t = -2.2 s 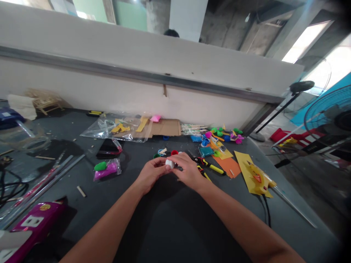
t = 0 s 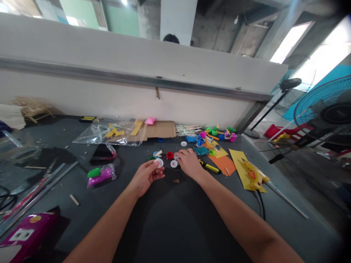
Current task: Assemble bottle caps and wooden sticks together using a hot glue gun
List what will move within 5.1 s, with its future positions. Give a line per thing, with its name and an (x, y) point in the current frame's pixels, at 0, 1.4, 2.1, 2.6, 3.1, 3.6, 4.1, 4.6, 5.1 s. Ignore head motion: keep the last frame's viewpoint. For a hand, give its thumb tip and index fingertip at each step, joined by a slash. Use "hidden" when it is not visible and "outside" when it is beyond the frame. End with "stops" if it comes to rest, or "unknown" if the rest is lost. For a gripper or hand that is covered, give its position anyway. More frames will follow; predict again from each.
white bottle cap: (174, 164) (174, 164) (174, 164) (174, 164) (174, 164) (174, 164) (169, 168) (162, 164) (161, 165)
white bottle cap: (177, 156) (179, 162) (167, 165) (166, 167) (167, 167) (172, 156) (179, 154) stops
left hand: (160, 162)/(162, 164) (165, 166)/(166, 166) (167, 168)/(167, 166) (168, 171)/(163, 170) (165, 167)/(165, 167) (163, 164)/(163, 165) (155, 159)/(160, 160) (165, 167)/(164, 162) (165, 168)/(166, 163)
right hand: (178, 159)/(175, 155) (179, 165)/(175, 158) (169, 164)/(164, 162) (165, 173)/(161, 164) (164, 172)/(162, 163) (171, 162)/(169, 154) (169, 174)/(168, 165) (167, 169)/(162, 160) (166, 169)/(162, 160)

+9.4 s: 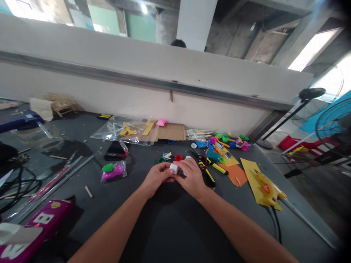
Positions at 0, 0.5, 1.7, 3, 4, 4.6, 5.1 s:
white bottle cap: (175, 169) (175, 171) (186, 158) hidden hidden (187, 159) (187, 159)
white bottle cap: (186, 174) (186, 174) (186, 174) (175, 169) (174, 171) (189, 152) (184, 170)
left hand: (174, 171)/(175, 168) (176, 172)/(176, 169) (170, 163)/(173, 166) (172, 167)/(176, 168) stops
right hand: (174, 174)/(172, 165) (174, 175)/(171, 167) (187, 162)/(187, 154) (174, 173)/(173, 164) (173, 175)/(171, 166) (188, 159)/(187, 152) (195, 174)/(194, 167)

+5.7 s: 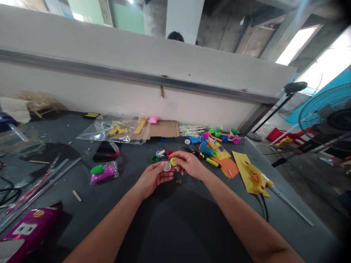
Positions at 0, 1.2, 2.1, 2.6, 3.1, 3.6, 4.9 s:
white bottle cap: (167, 167) (163, 165) (171, 185) (169, 181) (167, 181) (166, 177) (166, 180)
yellow bottle cap: (173, 161) (167, 165) (184, 158) (177, 159) stops
blue bottle cap: (163, 140) (163, 140) (163, 140) (163, 140) (163, 140) (171, 141) (177, 153)
white bottle cap: hidden hidden hidden hidden (134, 134) hidden (154, 138)
left hand: (167, 163)/(172, 165) (167, 167)/(169, 163) (178, 178)/(180, 183) (175, 173)/(176, 182) (174, 172)/(175, 181) (172, 168)/(174, 178) (173, 172)/(173, 180)
right hand: (175, 160)/(169, 158) (169, 169)/(163, 161) (182, 160)/(182, 154) (179, 149)/(175, 147) (169, 137)/(162, 133) (169, 144)/(168, 139) (158, 140)/(154, 139)

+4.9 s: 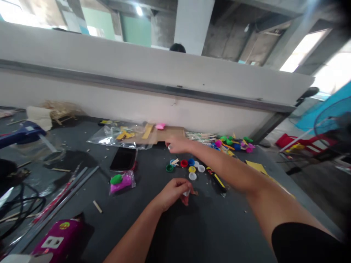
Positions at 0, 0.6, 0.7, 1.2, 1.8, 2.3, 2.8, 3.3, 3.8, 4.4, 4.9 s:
white bottle cap: (186, 192) (187, 190) (187, 187) (186, 185) (186, 184) (182, 184) (181, 186) (181, 187) (181, 188) (181, 186) (180, 185)
white bottle cap: (169, 147) (203, 169) (198, 175) (201, 181) (201, 181) (201, 181) hidden hidden hidden hidden hidden
blue bottle cap: hidden hidden hidden hidden (221, 146) (188, 175) (183, 175) (185, 177) (185, 178) (184, 174) (182, 173)
left hand: (193, 184)/(193, 193) (191, 182)/(193, 190) (191, 182)/(193, 186) (190, 177)/(191, 185) (189, 177)/(192, 185) (183, 172)/(187, 183) (181, 169)/(186, 187) (183, 171)/(187, 186) (183, 171)/(186, 189) (182, 170)/(187, 186) (178, 167)/(184, 183)
right hand: (173, 149)/(169, 147) (202, 173)/(204, 172) (198, 177)/(197, 170) (215, 161)/(212, 159) (226, 146)/(220, 142) (191, 177)/(187, 165) (186, 181)/(186, 177) (191, 180)/(187, 179) (191, 179)/(186, 180) (190, 179)/(187, 179) (188, 177)/(185, 177)

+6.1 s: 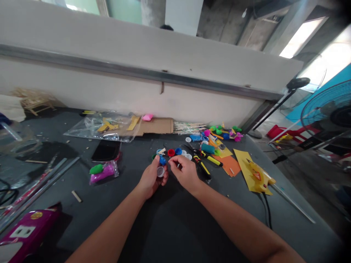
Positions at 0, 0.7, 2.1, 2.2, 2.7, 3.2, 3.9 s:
blue bottle cap: (163, 161) (166, 162) (168, 163) (167, 164) (169, 166) (167, 163) (166, 166)
left hand: (159, 155)/(166, 169) (164, 158)/(168, 170) (169, 163)/(169, 171) (168, 161)/(169, 171) (170, 162)/(170, 173) (166, 159)/(167, 173) (164, 159)/(168, 174)

